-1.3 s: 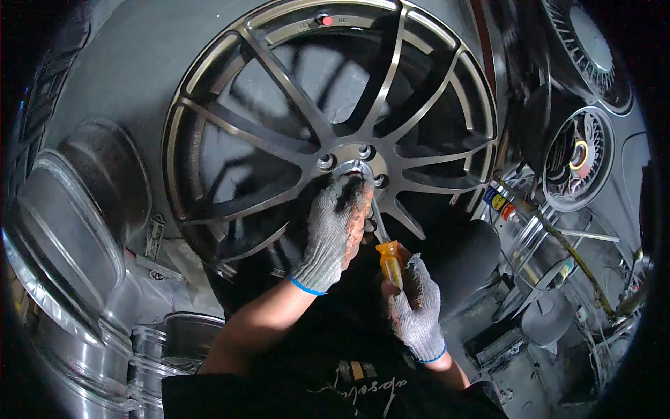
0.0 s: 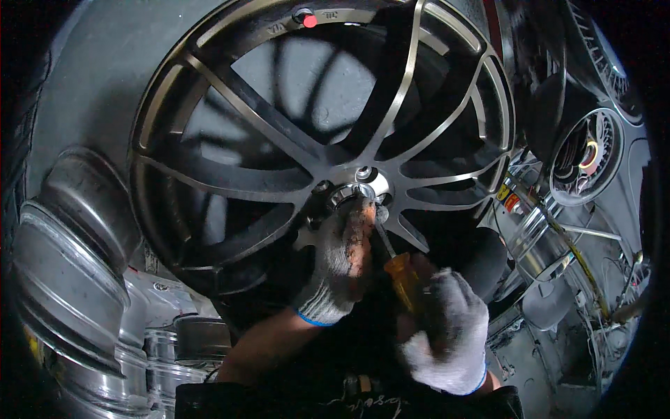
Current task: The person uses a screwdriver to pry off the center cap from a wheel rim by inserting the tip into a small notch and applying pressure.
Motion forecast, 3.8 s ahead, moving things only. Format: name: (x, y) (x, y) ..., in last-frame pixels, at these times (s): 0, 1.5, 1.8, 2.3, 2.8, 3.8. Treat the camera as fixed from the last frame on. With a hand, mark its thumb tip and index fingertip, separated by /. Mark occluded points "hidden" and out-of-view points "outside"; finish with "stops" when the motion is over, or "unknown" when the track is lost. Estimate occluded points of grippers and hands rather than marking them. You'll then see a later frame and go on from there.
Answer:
orange-handled screwdriver: (398, 266) (402, 268) (404, 266) (391, 271) (396, 276) (409, 258)
left hand: (367, 219)/(373, 201) (357, 210)/(375, 211) (362, 209)/(378, 206) (376, 215)/(385, 201) (379, 231)/(382, 217) (373, 159)/(389, 147)
right hand: (406, 321)/(421, 261) (411, 320)/(414, 277) (421, 322)/(415, 266) (386, 319)/(407, 266) (399, 315)/(407, 266) (418, 289)/(416, 246)

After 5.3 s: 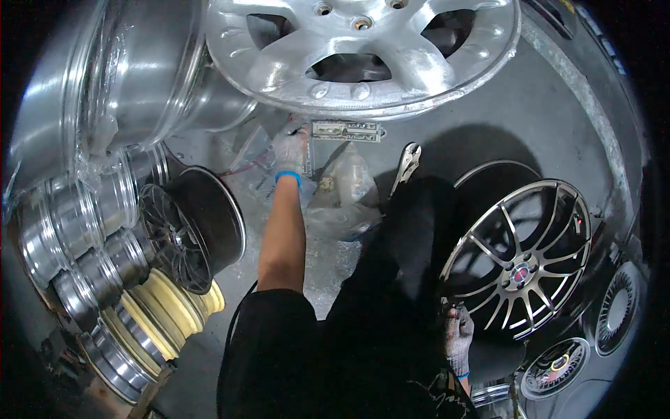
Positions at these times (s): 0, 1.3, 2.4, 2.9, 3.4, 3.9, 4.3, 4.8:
small metal part: (450, 306) (448, 309) (450, 307) (450, 308) (449, 309) (451, 309) (446, 302) (457, 325)
thin black tool: hidden hidden (331, 158) (333, 156) (326, 157) (324, 155) (385, 191) (470, 309)
left hand: (305, 129)/(299, 122) (320, 130)/(312, 119) (335, 132)/(325, 125) (333, 130)/(316, 125) (315, 133)/(302, 135) (311, 142)/(302, 140) (396, 199)/(394, 183) (477, 319)/(475, 308)
right hand: (458, 309)/(449, 301) (451, 313)/(442, 314) (452, 311)/(445, 310) (449, 313)/(444, 309) (450, 314)/(442, 312) (449, 313)/(445, 308) (438, 317)/(435, 312) (461, 331)/(446, 324)

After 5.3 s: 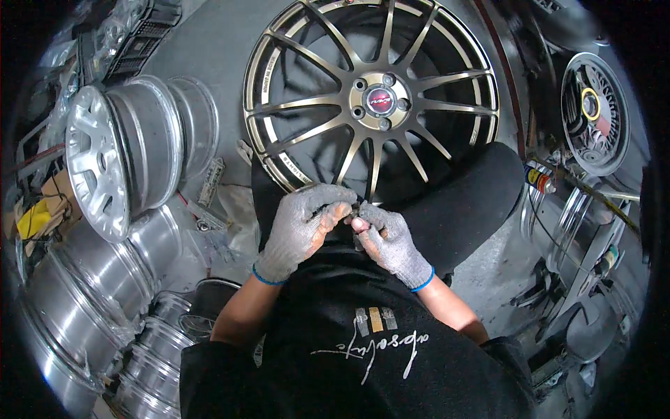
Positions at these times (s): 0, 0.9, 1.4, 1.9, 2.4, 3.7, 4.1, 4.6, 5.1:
orange-handled screwdriver: hidden hidden (406, 177) (414, 139) (414, 114) (411, 108) (409, 114) (409, 129) (414, 133)
thin black tool: (325, 207) (339, 214) hidden hidden hidden hidden hidden hidden hidden
left hand: (343, 207)/(348, 200) (356, 214)/(364, 209) (389, 123)/(396, 120) (383, 124)/(395, 120) (385, 120)/(395, 117) (398, 115)/(408, 124) (406, 126)/(414, 134) (406, 159)/(419, 160) (400, 131)/(411, 133)
right hand: (353, 223)/(356, 226) (362, 222)/(362, 218) (402, 214)/(414, 177) (425, 160)/(428, 141) (429, 117)/(429, 124) (419, 120)/(424, 104) (410, 130)/(418, 106) (400, 128)/(418, 134) (416, 139)/(425, 127)

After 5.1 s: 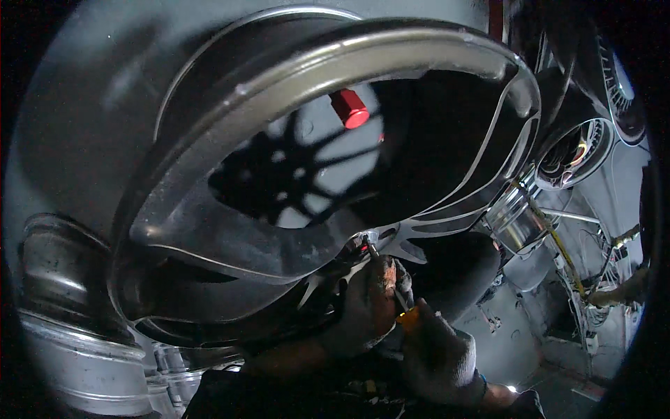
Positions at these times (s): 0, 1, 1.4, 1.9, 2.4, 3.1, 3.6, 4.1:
left hand: (379, 268)/(396, 280) (393, 280)/(390, 265) (391, 280)/(394, 277) (382, 273)/(391, 285) (380, 267)/(393, 264) (364, 257)/(384, 273) (380, 256)/(396, 266) (377, 261)/(392, 270)
right hand: (415, 343)/(420, 305) (407, 339)/(406, 310) (406, 346)/(411, 313) (405, 344)/(411, 312) (410, 340)/(422, 302) (403, 341)/(414, 313) stops

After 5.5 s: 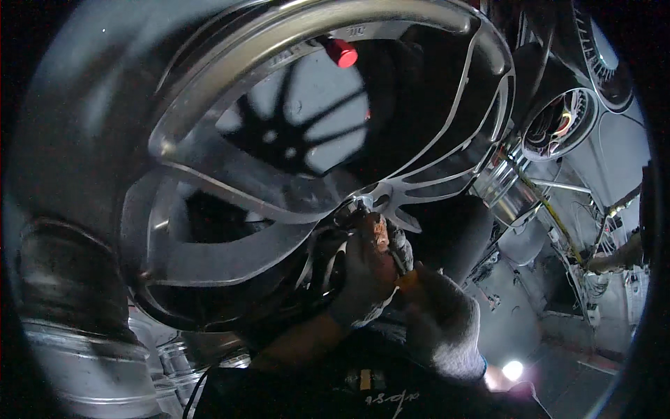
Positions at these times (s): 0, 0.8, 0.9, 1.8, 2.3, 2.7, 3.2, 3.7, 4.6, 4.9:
left hand: (369, 233)/(382, 236) (373, 232)/(387, 239) (368, 226)/(382, 235) (362, 222)/(371, 216) (356, 234)/(374, 241) (360, 232)/(372, 232) (371, 225)/(386, 239) (361, 226)/(380, 247) (370, 235)/(381, 218) (362, 223)/(373, 226)

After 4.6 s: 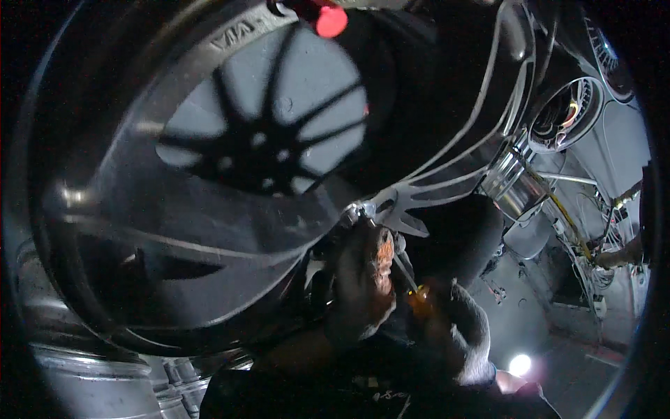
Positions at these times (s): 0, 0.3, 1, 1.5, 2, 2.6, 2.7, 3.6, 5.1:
left hand: (373, 243)/(384, 224) (364, 231)/(375, 233) (350, 234)/(379, 250) (363, 242)/(389, 263) (369, 244)/(392, 260) (374, 249)/(394, 255) (375, 249)/(394, 255) (388, 246)/(383, 235) (405, 234)/(388, 221)
right hand: (430, 320)/(427, 285) (421, 332)/(424, 296) (427, 323)/(426, 284) (432, 323)/(431, 283) (433, 335)/(431, 293) (426, 335)/(429, 284) (425, 336)/(428, 283) (425, 328)/(415, 284) (438, 325)/(434, 267)

